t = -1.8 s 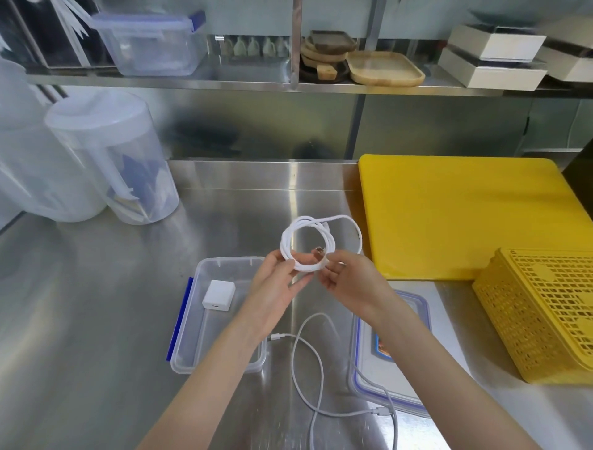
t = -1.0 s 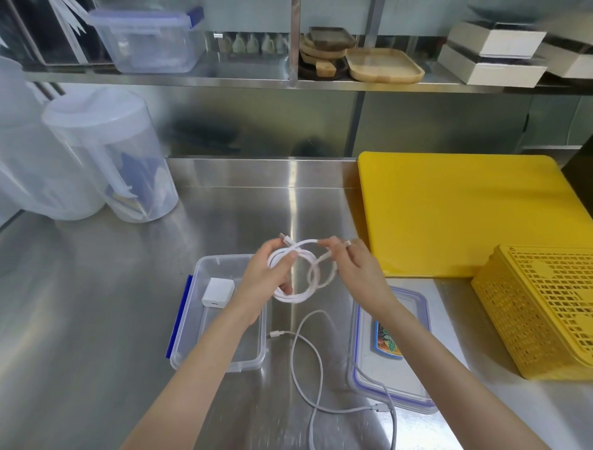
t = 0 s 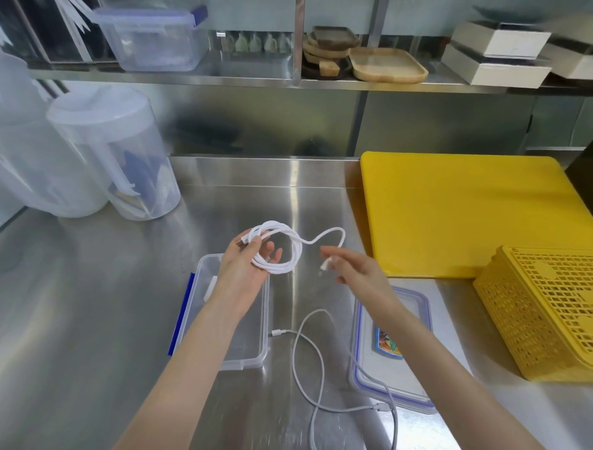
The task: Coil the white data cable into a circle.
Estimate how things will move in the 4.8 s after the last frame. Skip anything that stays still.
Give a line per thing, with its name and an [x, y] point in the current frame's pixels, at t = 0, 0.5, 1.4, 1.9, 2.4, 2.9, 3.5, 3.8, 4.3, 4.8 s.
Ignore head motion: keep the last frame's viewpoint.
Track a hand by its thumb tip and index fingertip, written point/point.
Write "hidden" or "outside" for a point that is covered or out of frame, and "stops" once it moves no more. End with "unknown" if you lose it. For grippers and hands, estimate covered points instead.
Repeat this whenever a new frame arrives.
white data cable: [278, 247] [305, 252] [317, 259] [291, 258] [308, 268] [314, 256] [311, 275] [311, 271] [310, 277] [300, 278]
left hand: [262, 237]/[265, 226] [288, 244]/[287, 232] [317, 257]/[319, 252] [268, 246]/[279, 244] [285, 235]/[301, 237] [241, 219]/[256, 217] [296, 269]/[311, 269] [302, 267]/[316, 267] [302, 273]/[312, 274] [302, 272]/[318, 267]
right hand: [334, 255]/[321, 247] [312, 256]/[309, 246] [310, 249]/[300, 244] [306, 304]/[292, 270] [313, 259]/[313, 278] [329, 258]/[321, 269] [323, 260]/[312, 263] [319, 255]/[327, 247] [305, 262]/[313, 268] [299, 263]/[304, 262]

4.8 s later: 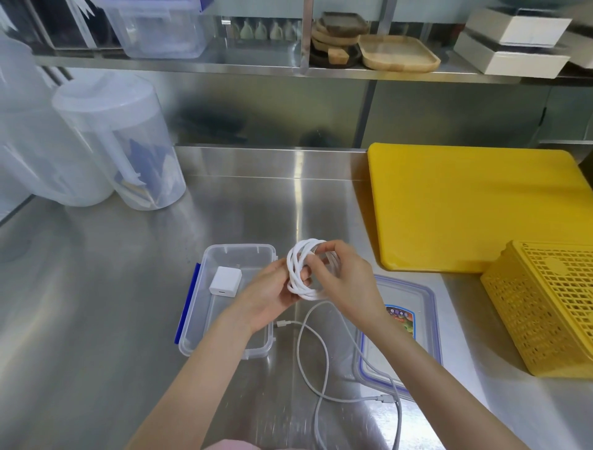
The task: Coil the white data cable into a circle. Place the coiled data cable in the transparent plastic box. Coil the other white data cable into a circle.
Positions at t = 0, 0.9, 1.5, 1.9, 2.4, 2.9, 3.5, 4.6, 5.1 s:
white data cable: [310, 268] [275, 269] [203, 297] [217, 323] [232, 322] [267, 331] stops
white data cable: [327, 369] [327, 369] [327, 369] [327, 369] [327, 369] [327, 369] [333, 374] [336, 271] [329, 267]
left hand: [309, 264]/[325, 259] [289, 261]/[285, 252] [230, 292]/[222, 288] [228, 318]/[226, 309] [236, 318]/[236, 305] [284, 283]/[281, 266] [322, 307]/[322, 292] [266, 236]/[274, 238] [289, 245]/[301, 249]
right hand: [306, 255]/[311, 253] [296, 253]/[313, 240] [254, 286]/[252, 279] [260, 305]/[256, 303] [264, 300]/[263, 302] [310, 287]/[304, 271] [353, 295]/[339, 293] [345, 262]/[342, 268] [343, 253]/[327, 257]

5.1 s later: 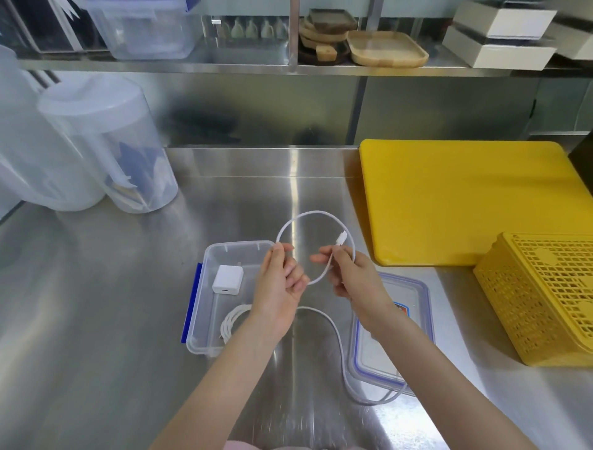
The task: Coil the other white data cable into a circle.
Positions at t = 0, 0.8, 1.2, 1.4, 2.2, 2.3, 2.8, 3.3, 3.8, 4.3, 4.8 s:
white data cable: [320, 264] [323, 296] [330, 282] [323, 289] [313, 241] [293, 224] [288, 238] [322, 269] [317, 268] [322, 268] [327, 276]
left hand: [280, 244]/[292, 248] [310, 263]/[317, 261] [317, 257]/[319, 271] [311, 250]/[336, 278] [288, 218]/[300, 213] [263, 205]/[274, 197] [277, 217]/[293, 216] [317, 249]/[320, 273] [303, 237]/[315, 264] [301, 239]/[307, 261] [322, 247]/[330, 271]
right hand: [334, 250]/[318, 254] [325, 262]/[318, 282] [332, 238]/[332, 261] [323, 253]/[324, 272] [326, 237]/[313, 261] [323, 251]/[315, 278] [323, 276]/[316, 277] [307, 278]/[312, 275] [336, 238]/[337, 242] [338, 230]/[321, 246] [330, 231]/[332, 254]

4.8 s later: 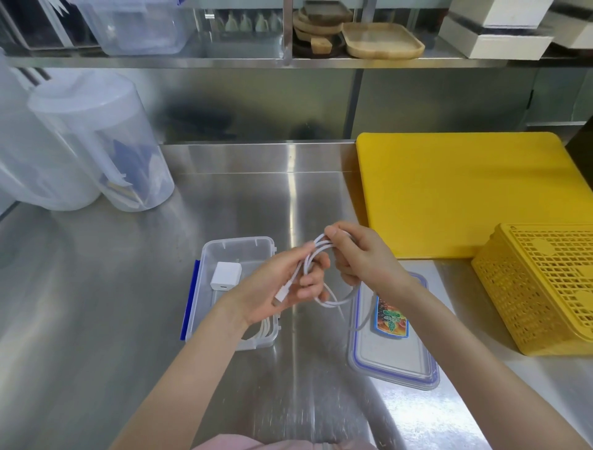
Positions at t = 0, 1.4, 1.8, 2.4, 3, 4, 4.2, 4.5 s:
white data cable: [324, 270] [293, 246] [294, 250] [303, 244] [266, 225] [261, 228] [257, 227] [247, 214]
left hand: [319, 241]/[327, 265] [264, 216]/[268, 240] [268, 223]/[272, 247] [273, 224]/[282, 248] [237, 205]/[250, 225] [231, 209]/[246, 226] [228, 206]/[243, 222] [213, 185]/[227, 205]
right hand: [326, 225]/[329, 248] [287, 325]/[293, 316] [318, 265]/[310, 274] [291, 254]/[284, 267] [331, 289]/[328, 297] [335, 264]/[331, 275] [350, 265]/[350, 275] [370, 267]/[371, 273]

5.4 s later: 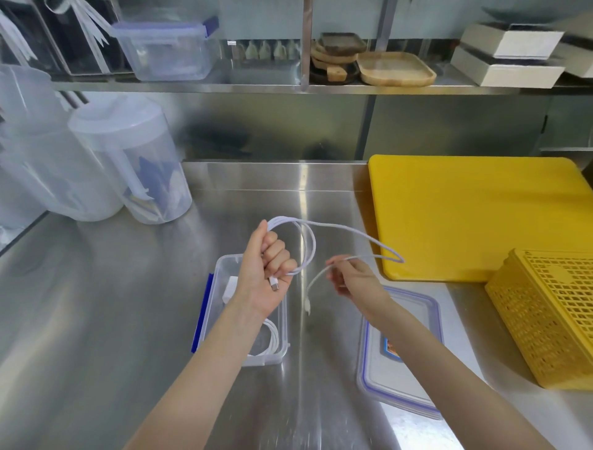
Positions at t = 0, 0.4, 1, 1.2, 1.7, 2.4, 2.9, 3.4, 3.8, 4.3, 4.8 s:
white data cable: [296, 243] [298, 252] [301, 258] [299, 261] [307, 260] [309, 257] [282, 240] [293, 242] [297, 249] [283, 238] [263, 237]
left hand: [268, 222]/[263, 252] [271, 232]/[266, 260] [278, 237]/[288, 249] [280, 235]/[297, 242] [287, 237]/[311, 249] [282, 232]/[304, 256] [265, 222]/[287, 238] [278, 228]/[300, 247] [277, 229]/[298, 249] [254, 223]/[274, 244] [227, 217]/[245, 235]
right hand: [338, 259]/[326, 261] [345, 250]/[345, 243] [342, 267]/[359, 262] [337, 268]/[352, 262] [343, 256]/[361, 255] [311, 255]/[295, 274] [314, 289]/[299, 294] [297, 286]/[306, 266] [296, 260]/[294, 280] [334, 257]/[326, 267] [334, 316]/[345, 337]

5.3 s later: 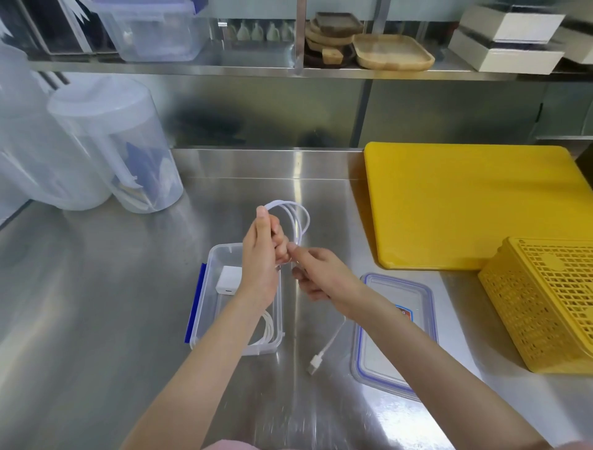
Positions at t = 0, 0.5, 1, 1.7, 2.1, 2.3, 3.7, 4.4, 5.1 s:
white data cable: [289, 229] [256, 224] [283, 235] [300, 239] [296, 295] [297, 296] [284, 259] [297, 260] [305, 254]
left hand: [261, 205]/[274, 235] [221, 201]/[240, 221] [257, 216]/[274, 231] [274, 236]/[289, 242] [314, 275]/[315, 293] [319, 279]/[323, 293] [280, 229]/[284, 230] [292, 228]/[295, 227] [291, 229]/[295, 227]
right hand: [287, 243]/[286, 267] [305, 260]/[295, 275] [291, 252]/[287, 258] [311, 271]/[314, 251] [321, 285]/[303, 270] [318, 285]/[308, 270] [327, 274]/[325, 279] [326, 273]/[335, 257] [356, 235]/[353, 247]

